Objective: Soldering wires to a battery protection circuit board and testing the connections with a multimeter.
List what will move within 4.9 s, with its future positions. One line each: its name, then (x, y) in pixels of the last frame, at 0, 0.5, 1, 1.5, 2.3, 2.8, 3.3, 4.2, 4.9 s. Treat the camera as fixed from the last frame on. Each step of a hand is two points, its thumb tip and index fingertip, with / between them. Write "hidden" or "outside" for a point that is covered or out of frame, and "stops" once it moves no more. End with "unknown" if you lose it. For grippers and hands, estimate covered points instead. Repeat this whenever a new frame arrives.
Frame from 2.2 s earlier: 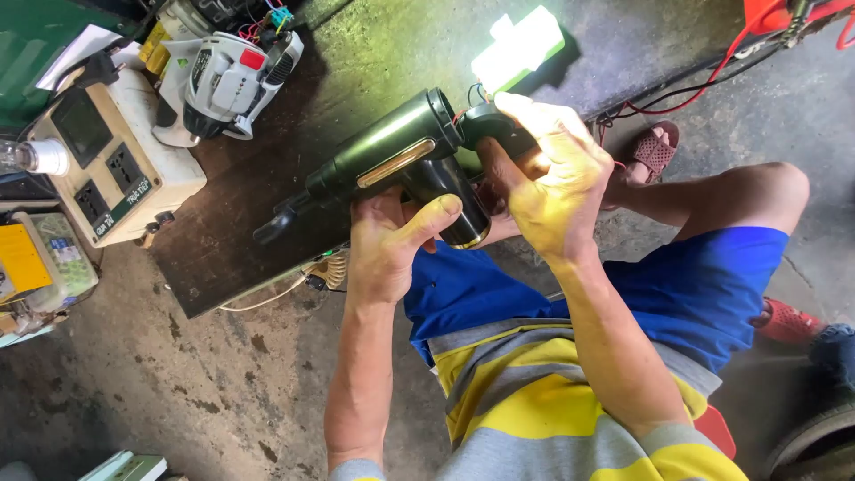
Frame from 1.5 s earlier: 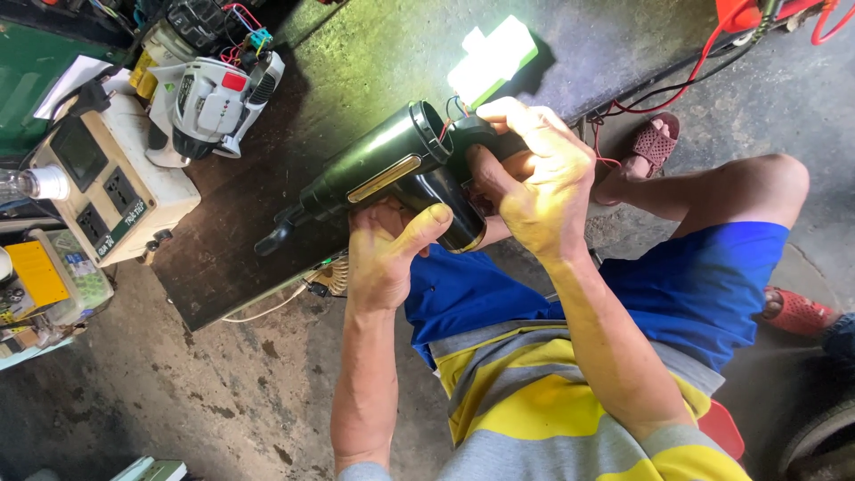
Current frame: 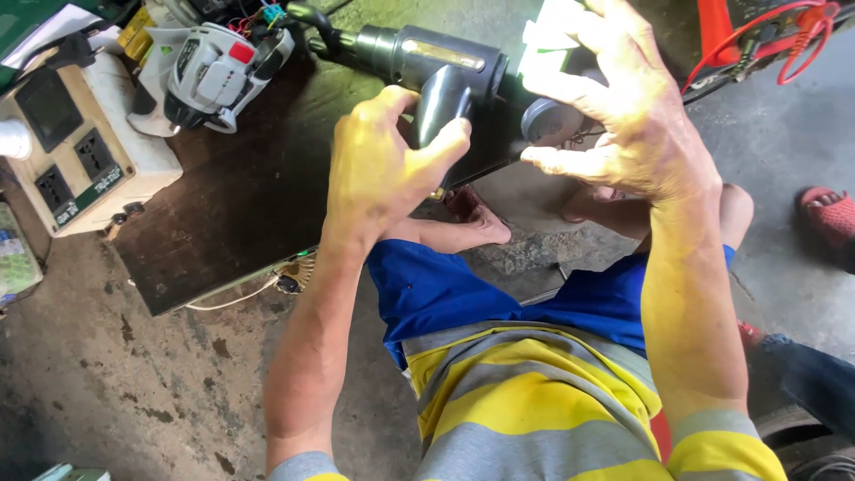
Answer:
green battery pack: (550, 43) (542, 43) (540, 57) stops
left hand: (458, 122)/(435, 130) (457, 142)/(414, 123) (456, 166)/(412, 131) (289, 126)/(272, 128) (517, 142)/(543, 98) (517, 147)/(542, 101) (519, 148)/(542, 106) (547, 169)/(531, 109) (232, 307)/(234, 298)
right hand: (523, 144)/(534, 77) (511, 155)/(540, 65) (528, 187)/(616, 98) (472, 212)/(493, 204) (553, 131)/(564, 103) (549, 137)/(566, 104) (549, 136)/(564, 107) (560, 161)/(600, 128) (482, 239)/(481, 234)

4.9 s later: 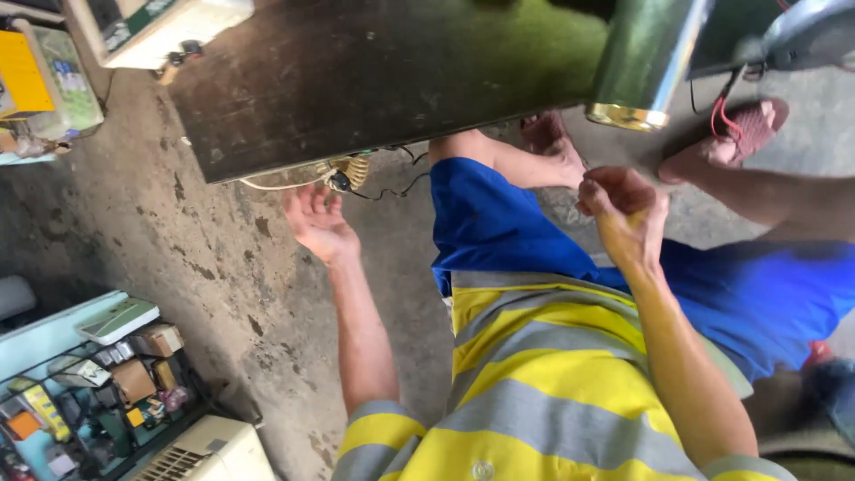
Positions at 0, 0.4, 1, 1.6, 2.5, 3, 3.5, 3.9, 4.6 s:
round black end cap: (815, 33) (815, 33) (815, 33) (815, 33) (820, 44) (816, 44) (801, 48) (790, 52) (782, 44)
white charging cable: (287, 186) (5, 267) (374, 350) (525, 203) (591, 170) (632, 163) (630, 160) (638, 159) (735, 131)
left hand: (291, 195)/(293, 186) (86, 294)/(94, 269) (502, 362)/(518, 342) (673, 280)/(650, 216) (803, 107)/(780, 89) (818, 63)/(814, 72) (783, 53)/(803, 74) (785, 58)/(805, 75) (774, 134)/(813, 81)
right hand: (584, 184)/(585, 177) (605, 191)/(602, 188) (585, 339)/(548, 272) (666, 240)/(654, 216) (801, 54)/outside (816, 52)/outside (809, 47)/outside (793, 49)/outside (771, 46)/outside

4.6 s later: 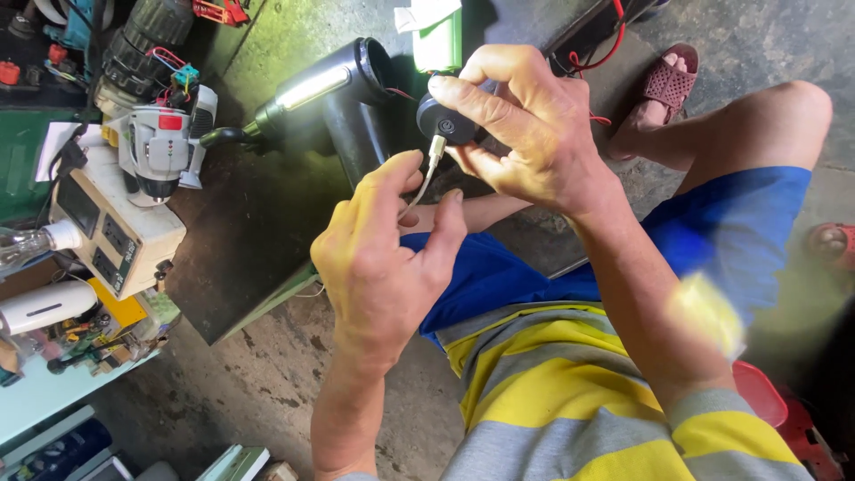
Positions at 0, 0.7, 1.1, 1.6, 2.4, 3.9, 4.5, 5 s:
round black end cap: (448, 119) (446, 97) (449, 84) (456, 79) (446, 78) (565, 10) (450, 75) (454, 76)
white charging cable: (412, 203) (433, 167) (439, 194) (449, 206) (414, 219) (367, 215) (356, 235) (365, 239)
left hand: (447, 188)/(421, 162) (416, 143)/(413, 65) (445, 94)/(445, 67) (420, 91)/(435, 85) (418, 71)/(413, 98) (195, 325)/(204, 335) (268, 304)/(283, 327) (486, 385)/(470, 418)
right hand: (458, 114)/(441, 81) (461, 119)/(425, 56) (480, 78)/(437, 14) (468, 74)/(462, 12) (451, 115)/(442, 40) (583, 50)/(573, 35) (464, 118)/(457, 37) (469, 119)/(462, 38)

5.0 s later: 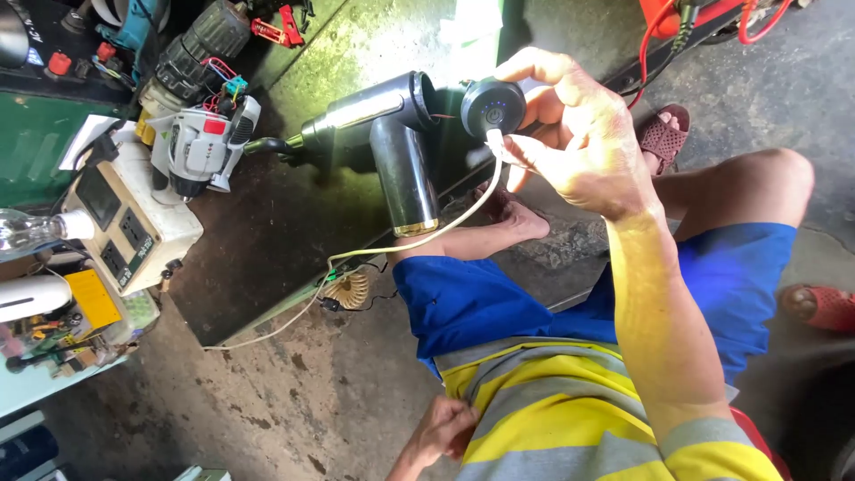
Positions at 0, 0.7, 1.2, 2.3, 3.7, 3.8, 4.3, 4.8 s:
round black end cap: (493, 110) (493, 111) (496, 110) (494, 115) (493, 114) (493, 114) (493, 118) (471, 125)
white charging cable: (394, 249) (398, 249) (400, 248) (397, 250) (397, 247) (397, 247) (400, 250) (413, 252)
left hand: (480, 409)/(462, 441) (484, 367)/(466, 395) (490, 358)/(472, 390) (494, 359)/(465, 388) stops
right hand: (500, 148)/(503, 78) (503, 149)/(497, 87) (501, 149)/(500, 86) (497, 154)/(503, 86) (496, 154)/(503, 87) (495, 155)/(502, 85) (494, 156)/(503, 91) (492, 152)/(518, 91)

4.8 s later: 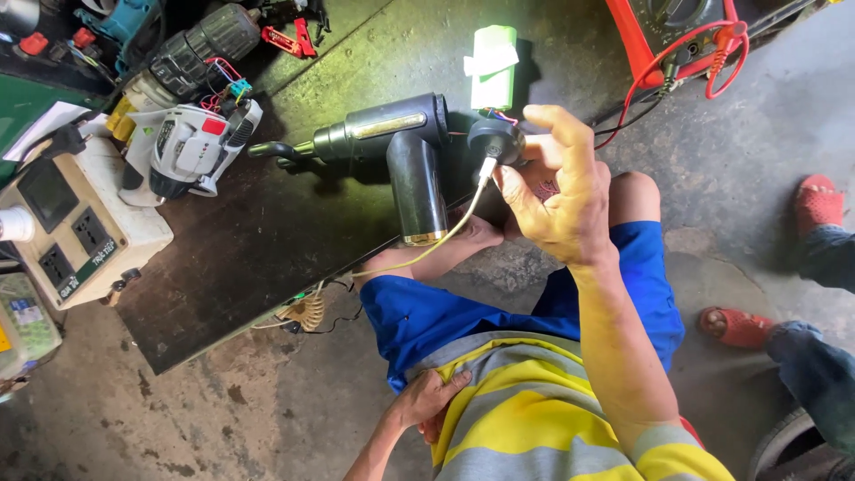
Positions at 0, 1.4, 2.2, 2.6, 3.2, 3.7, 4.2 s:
white charging cable: (401, 265) (451, 221) stops
right hand: (501, 169)/(533, 117) (506, 207)/(520, 137) (510, 224)/(479, 230) (386, 363)/(344, 346) (563, 106)/(526, 88) (564, 113)/(503, 91) (558, 123)/(501, 88)

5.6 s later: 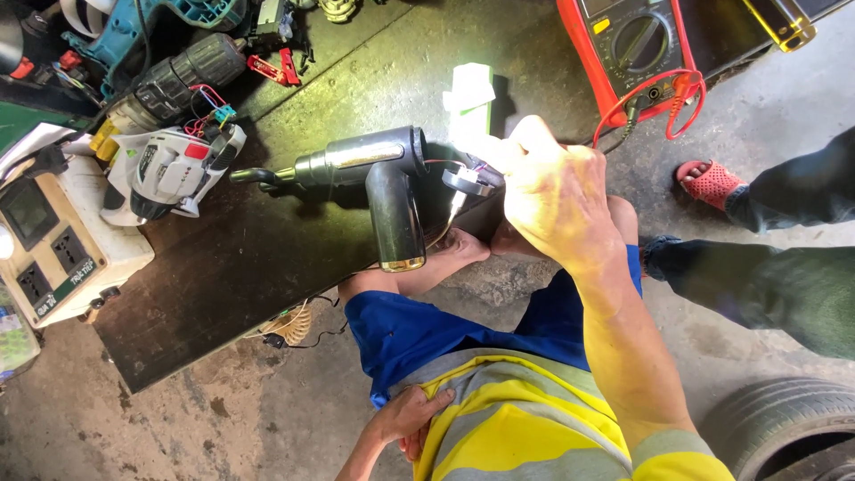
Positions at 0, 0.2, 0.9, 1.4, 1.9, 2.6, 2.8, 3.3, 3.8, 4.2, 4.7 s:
right hand: (526, 157)/(490, 155) (524, 157)/(473, 136) (525, 163)/(482, 142) (528, 159)/(473, 135) (531, 160)/(484, 140) (531, 157)/(480, 133) (529, 156)/(478, 135) (528, 159)/(479, 140) (521, 162)/(481, 144) (541, 132)/(521, 114) (533, 145)/(506, 70)

